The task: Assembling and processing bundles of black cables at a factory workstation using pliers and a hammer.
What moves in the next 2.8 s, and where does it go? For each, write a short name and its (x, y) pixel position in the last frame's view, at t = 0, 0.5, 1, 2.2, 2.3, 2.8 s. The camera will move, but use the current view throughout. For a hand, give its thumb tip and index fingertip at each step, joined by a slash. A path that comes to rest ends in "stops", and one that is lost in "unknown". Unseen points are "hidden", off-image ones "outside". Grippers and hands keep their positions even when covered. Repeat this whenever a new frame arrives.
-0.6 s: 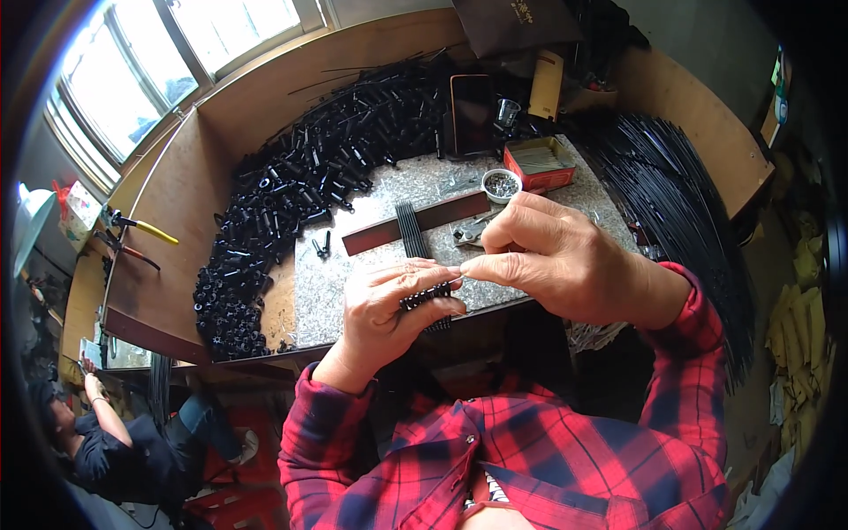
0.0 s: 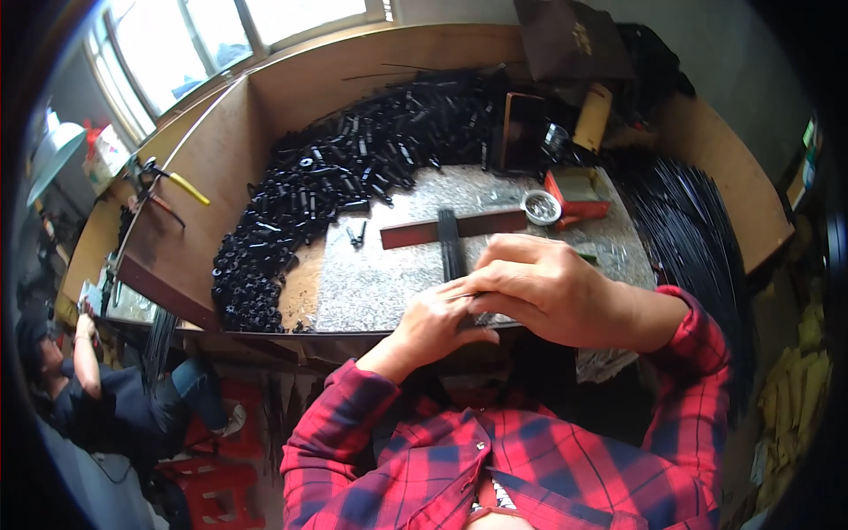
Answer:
bundle of thin black rods: (454, 269) (507, 242) (446, 280) (537, 237) (538, 240) (498, 307)
left hand: (493, 338)/(482, 295) (491, 313)/(486, 264) (449, 235)/(451, 240) (489, 379)/(499, 367) (486, 377)/(495, 365) (416, 289)/(421, 264)
right hand: (482, 316)/(468, 292) (539, 101)/(526, 104) outside (507, 250)/(506, 268) (500, 269)/(501, 283) (469, 348)/(474, 345)

